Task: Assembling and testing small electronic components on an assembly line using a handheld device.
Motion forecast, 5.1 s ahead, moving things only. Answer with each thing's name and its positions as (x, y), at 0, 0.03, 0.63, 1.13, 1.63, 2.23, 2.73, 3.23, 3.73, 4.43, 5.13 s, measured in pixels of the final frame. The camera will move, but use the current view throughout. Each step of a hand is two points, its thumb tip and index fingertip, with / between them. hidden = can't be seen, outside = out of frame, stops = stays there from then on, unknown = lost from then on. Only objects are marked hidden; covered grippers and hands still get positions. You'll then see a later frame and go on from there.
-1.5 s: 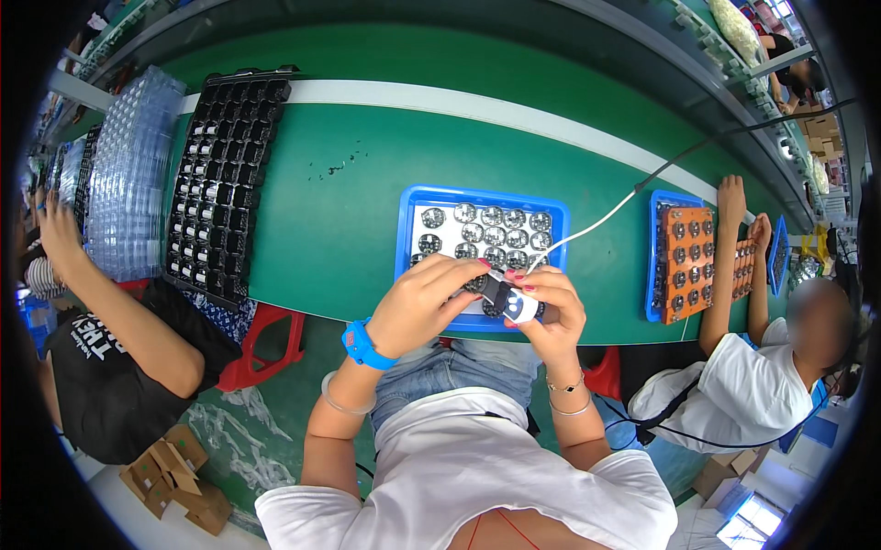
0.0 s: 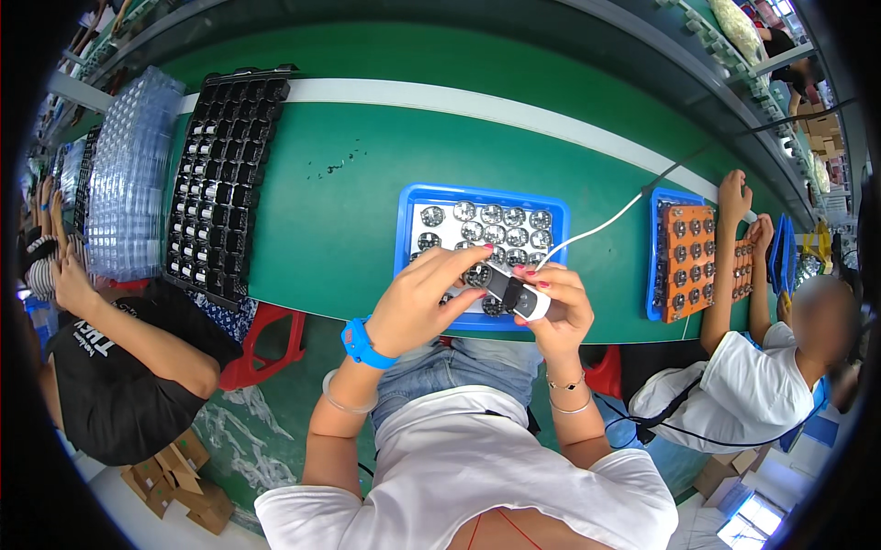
white handheld tester with cable: (516, 294) (516, 294) (526, 288) (528, 292) (529, 293) (529, 292) (560, 278) (539, 292) (535, 294) (532, 296) (556, 294)
small round circuit component: (476, 275) (476, 275) (484, 283) (486, 285) (488, 285) (489, 284) (476, 267) (496, 280) (493, 282) (492, 284) (477, 275)
left hand: (479, 298)/(487, 252) (479, 298)/(487, 252) (482, 302)/(490, 253) (478, 305)/(496, 258) (484, 304)/(499, 256) (489, 303)/(502, 256) (484, 289)/(479, 242) (497, 299)/(498, 242) (494, 307)/(500, 260) (499, 303)/(501, 257) (479, 295)/(482, 279)
right hand: (504, 315)/(537, 288) (504, 316)/(537, 288) (502, 306)/(546, 264) (505, 308)/(548, 266) (507, 308)/(544, 272) (506, 309)/(542, 273) (528, 294)/(592, 261) (514, 304)/(564, 266) (512, 306)/(560, 268) (509, 306)/(553, 270) (527, 311)/(580, 284)

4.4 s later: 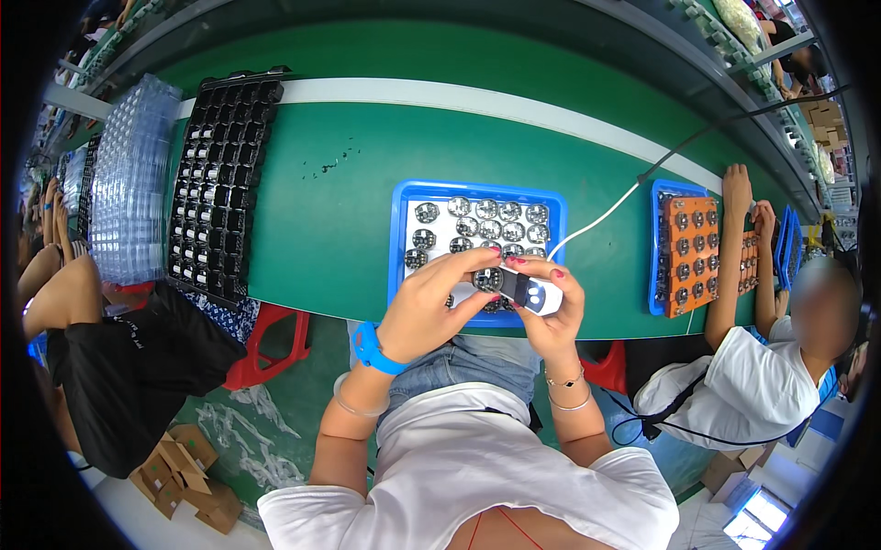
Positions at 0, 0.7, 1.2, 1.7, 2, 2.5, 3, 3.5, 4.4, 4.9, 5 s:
white handheld tester with cable: (529, 291) (554, 289) (467, 310) (504, 299) (465, 303) (449, 311) (489, 295) (451, 295) (474, 272) (447, 270) (452, 270)
left hand: (495, 298)/(495, 251) (476, 291)/(477, 275) (452, 287)/(459, 276) (447, 321)/(449, 312) (444, 326)/(443, 319) (412, 317)/(414, 310) (432, 322)/(431, 314) (419, 306)/(411, 297) (442, 303)/(442, 293) (423, 281)/(418, 271) (427, 279)/(423, 269)
right hand: (507, 301)/(549, 265) (524, 307)/(578, 278) (473, 328)/(475, 304) (498, 317)/(517, 287) (475, 319)/(482, 291) (461, 323)/(457, 298) (487, 313)/(498, 281) (463, 307)/(459, 281) (485, 289)/(494, 259) (460, 288)/(458, 257) (466, 286)/(465, 254)

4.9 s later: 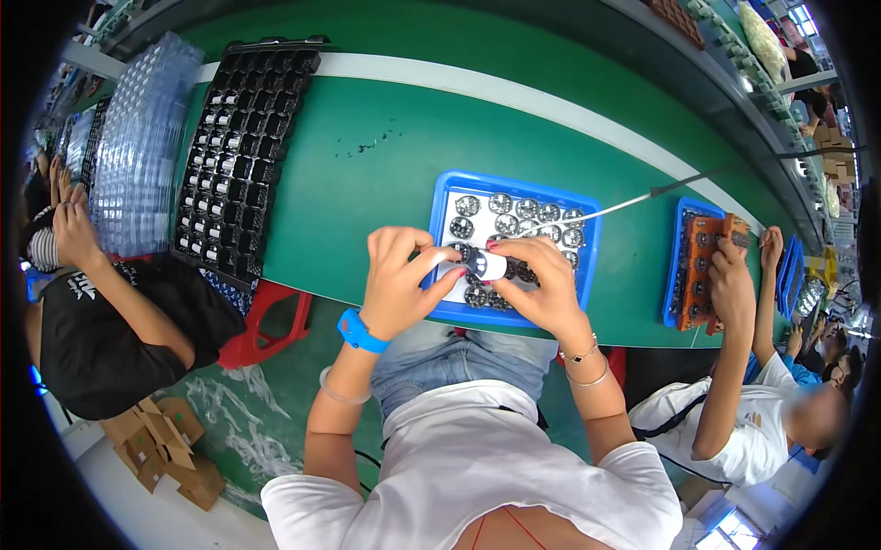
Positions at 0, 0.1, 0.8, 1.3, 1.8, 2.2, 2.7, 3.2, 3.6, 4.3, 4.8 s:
white handheld tester with cable: (483, 263) (487, 263) (492, 240) (543, 222) (519, 226) (521, 236) (530, 241) (534, 243) (625, 231) (719, 347) (719, 426)
blue tray of round components: (511, 249) (511, 249) (511, 249) (511, 249) (511, 249) (511, 249) (511, 249) (511, 249) (504, 252) (514, 171) (578, 62)
left hand: (456, 271)/(452, 261) (459, 270)/(457, 260) (461, 258)/(453, 248) (478, 243)/(476, 234) (485, 228)/(488, 216) (485, 235)/(486, 221) (493, 245)/(496, 234) (497, 245)/(497, 228) (469, 226)/(469, 191) (497, 244)/(495, 164) (588, 112)/(598, 54)
right hand: (493, 282)/(496, 252) (498, 281)/(503, 249) (498, 259)/(504, 228) (546, 240)/(566, 207) (525, 243)/(531, 214) (530, 251)/(537, 222) (541, 256)/(547, 230) (538, 259)/(550, 232) (641, 254)/(649, 226) (720, 365)/(727, 330) (719, 440)/(733, 406)

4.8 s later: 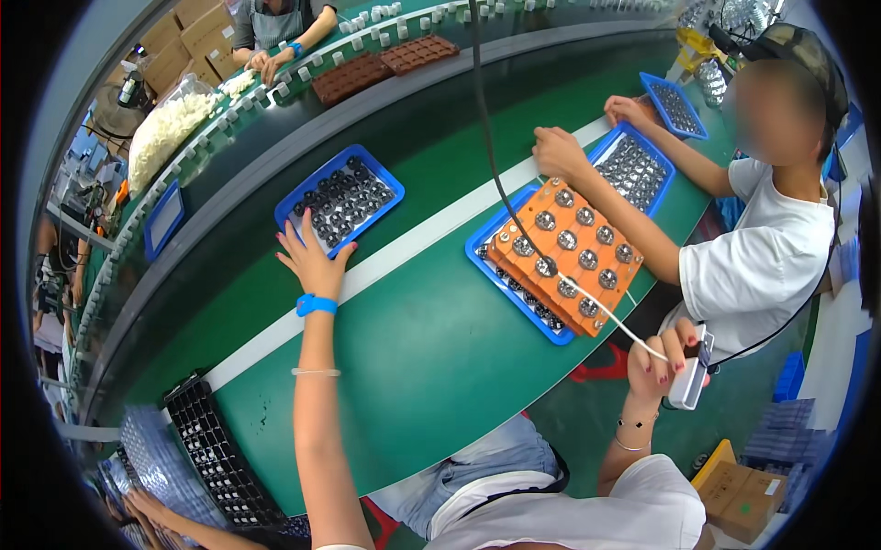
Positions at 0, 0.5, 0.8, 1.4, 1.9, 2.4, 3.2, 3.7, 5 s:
white handheld tester with cable: (691, 368) (649, 313) (646, 317) (572, 391) (442, 374) (405, 383) (433, 364) (440, 357) (471, 336)
orange fixture board with round components: (569, 253) (574, 250) (567, 257) (410, 380) (410, 411) stops
small round circuit component: hidden hidden hidden (364, 347) (364, 347) (387, 393) hidden hidden (367, 396)
left hand: (358, 250)/(317, 210) (508, 246)/(511, 225) (500, 256)/(497, 239) (371, 422)/(360, 416) (395, 456)/(376, 446) (395, 402)/(375, 382) (407, 391)/(389, 368) (411, 394)/(389, 365) (453, 363)/(439, 331)
right hand: (706, 377)/(691, 336) (665, 316)/(642, 290) (667, 328)/(644, 292) (586, 403)/(554, 362) (442, 396)/(432, 365) (415, 394)/(396, 376) (440, 377)/(423, 356) (440, 376)/(429, 349) (475, 344)/(469, 298)

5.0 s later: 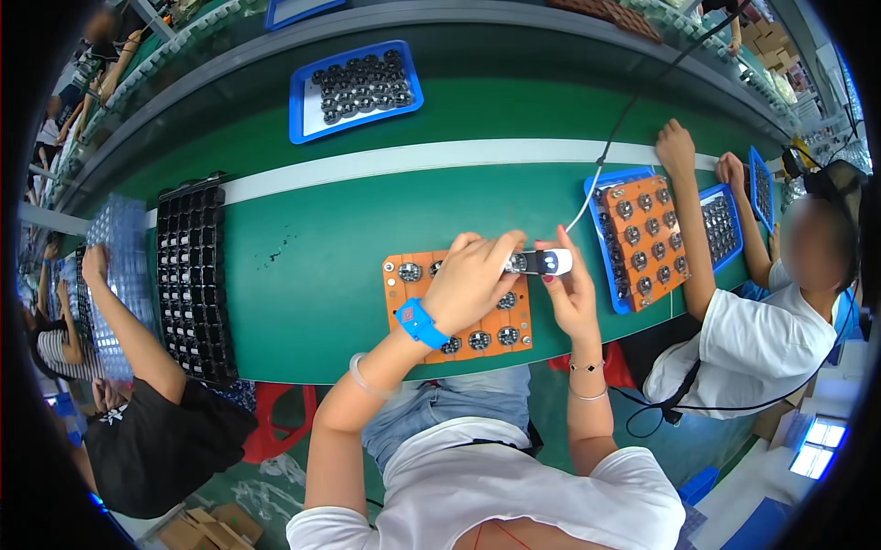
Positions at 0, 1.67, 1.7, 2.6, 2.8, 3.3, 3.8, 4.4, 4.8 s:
white handheld tester with cable: (542, 261) (542, 307) (536, 307) (505, 313) (484, 321) (525, 296) (457, 324) (493, 328) (458, 356)
left hand: (511, 278)/(519, 240) (476, 315)/(482, 283) (478, 316)/(484, 283) (453, 319)/(455, 283) (464, 325)/(464, 286) (453, 322)/(452, 278) (436, 330)/(429, 291) (420, 335)/(404, 298) (437, 362)/(423, 344)
right hand: (543, 271)/(558, 226) (537, 318)/(545, 291) (534, 319)/(540, 291) (506, 323)/(504, 296) (489, 327)/(484, 301) (521, 311)/(534, 276) (464, 332)/(454, 304) (495, 338)/(505, 304) (466, 365)/(455, 341)

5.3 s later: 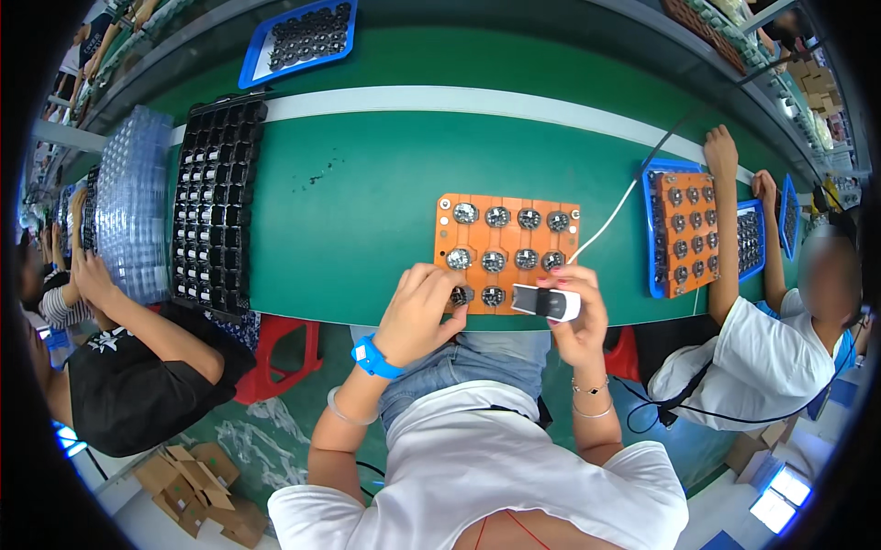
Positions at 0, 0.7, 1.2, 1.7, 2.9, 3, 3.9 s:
white handheld tester with cable: (546, 302) (532, 313) (551, 309) (569, 308) (596, 307) (590, 310) (697, 297)
left hand: (465, 309)/(465, 288) (497, 318)/(501, 294) (497, 315)/(502, 293) (523, 314)/(531, 289) (554, 311)/(561, 290) (561, 314)/(568, 293) (498, 320)/(493, 263)
right hand: (542, 315)/(551, 286) (538, 322)/(538, 299) (550, 321)/(557, 295) (567, 320)/(576, 294) (592, 317)/(602, 290) (588, 318)/(598, 290) (698, 315)/(707, 296)

